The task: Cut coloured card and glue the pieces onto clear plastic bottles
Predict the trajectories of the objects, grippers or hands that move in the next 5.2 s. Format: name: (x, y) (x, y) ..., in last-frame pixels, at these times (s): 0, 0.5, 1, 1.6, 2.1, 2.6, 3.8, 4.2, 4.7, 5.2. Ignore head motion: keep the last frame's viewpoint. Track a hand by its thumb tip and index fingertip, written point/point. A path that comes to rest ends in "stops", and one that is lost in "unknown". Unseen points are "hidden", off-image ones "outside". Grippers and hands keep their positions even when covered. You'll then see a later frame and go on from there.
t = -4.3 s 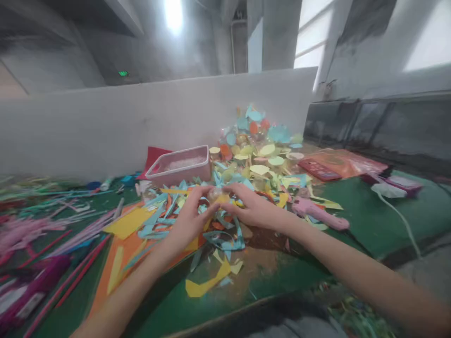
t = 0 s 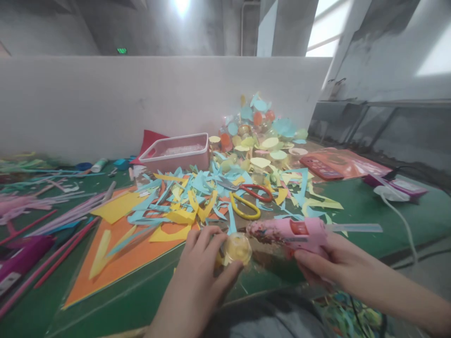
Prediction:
pink hot glue gun: (300, 234) (290, 234) (290, 234) (299, 232) (300, 235) (300, 235) (299, 240) (299, 240) (312, 234) (290, 235)
right hand: (285, 252)/(308, 277) (281, 252)/(296, 270) (281, 249)/(285, 264) (290, 246)/(317, 277) (291, 249)/(306, 271) (292, 249)/(311, 274) (291, 254)/(297, 271) (292, 255)/(295, 271) (300, 250)/(323, 277) (283, 251)/(293, 265)

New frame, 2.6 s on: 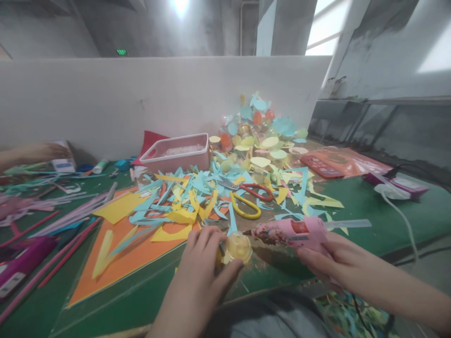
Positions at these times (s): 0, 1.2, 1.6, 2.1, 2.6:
pink hot glue gun: (300, 234) (299, 239) (299, 238) (312, 233) (291, 234)
right hand: (293, 248)/(312, 272) (292, 253)/(298, 270) (292, 254)/(296, 269) (301, 249)/(324, 276) (283, 250)/(294, 264)

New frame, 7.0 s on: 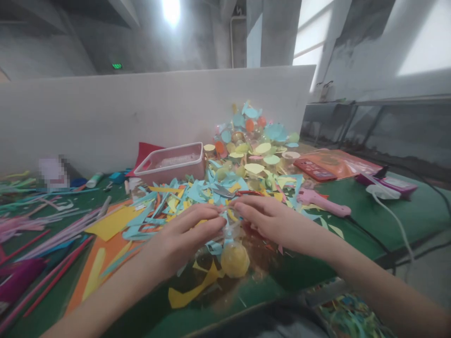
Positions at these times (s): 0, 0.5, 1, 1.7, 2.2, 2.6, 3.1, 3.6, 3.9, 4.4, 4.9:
clear plastic cup with yellow card base: (235, 260) (235, 260) (235, 260) (235, 260) (235, 260) (235, 260) (235, 260) (234, 261) (234, 260) (234, 255) (236, 248)
clear plastic cup: (230, 222) (235, 238) (236, 241) (236, 242) (235, 244) (234, 244) (234, 244) (232, 240) (232, 238) (232, 233) (234, 227)
left hand: (212, 235)/(226, 231) (214, 246)/(230, 245) (215, 251)/(231, 250) (215, 252)/(231, 253) (220, 256)/(231, 252) (224, 264)/(232, 248) (220, 261)/(229, 244) (217, 248)/(219, 233) (218, 244)/(220, 233) (222, 242)/(220, 235) (216, 233)/(220, 234)
right hand: (234, 203)/(232, 219) (236, 225)/(231, 231) (238, 230)/(233, 235) (236, 236)/(236, 239) (235, 235)/(235, 239) (237, 236)/(235, 239) (235, 235)/(234, 240) (242, 228)/(236, 223) (241, 245)/(237, 224) (245, 237)/(235, 225) (241, 233)/(233, 214)

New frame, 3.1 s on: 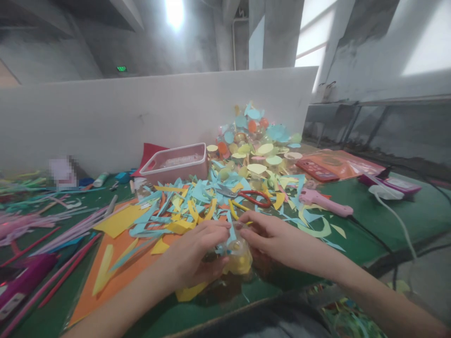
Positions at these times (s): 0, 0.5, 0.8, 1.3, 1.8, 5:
clear plastic cup with yellow card base: (238, 260) (237, 257) (237, 257) (237, 251) (239, 245) (238, 243)
clear plastic cup: (237, 240) (236, 237) (236, 235) (235, 230) (238, 224) (237, 225)
left hand: (224, 257)/(233, 240) (221, 244)/(223, 229) (222, 240)/(224, 230) (225, 239)/(224, 232) (220, 230)/(224, 231) (230, 245)/(232, 222)
right hand: (239, 232)/(237, 237) (245, 225)/(239, 221) (245, 241)/(240, 222) (248, 233)/(238, 223) (245, 229)/(237, 212) unknown

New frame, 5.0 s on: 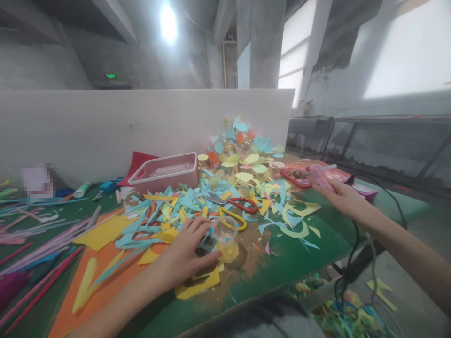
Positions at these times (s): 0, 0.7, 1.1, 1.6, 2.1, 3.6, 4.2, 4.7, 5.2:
pink hot glue gun: hidden (293, 212) (290, 214) (289, 215) (290, 215) (269, 210) (270, 209) (263, 213) (260, 215)
left hand: (219, 250)/(221, 228) (220, 253)/(222, 236) (222, 254)/(221, 239) (222, 255)/(220, 243) stops

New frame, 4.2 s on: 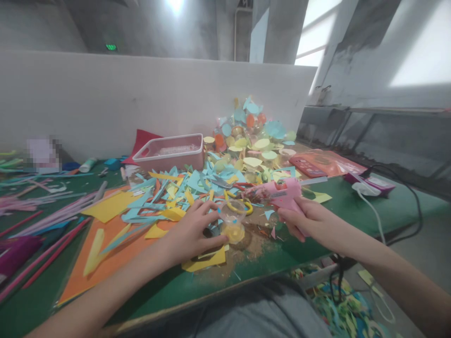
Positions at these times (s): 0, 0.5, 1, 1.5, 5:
pink hot glue gun: (281, 193) (275, 196) (270, 199) (271, 199) (306, 188)
yellow card square: (110, 207) (110, 207) (110, 207) (110, 207) (140, 159)
left hand: (228, 239)/(225, 227) (227, 238)/(226, 225) (227, 238)/(227, 225) (227, 238)/(226, 226) (122, 167)/(125, 166)
right hand: (275, 209)/(296, 231) (268, 216)/(295, 242) (266, 217)/(290, 240) (268, 220)/(296, 243) (298, 188)/(295, 181)

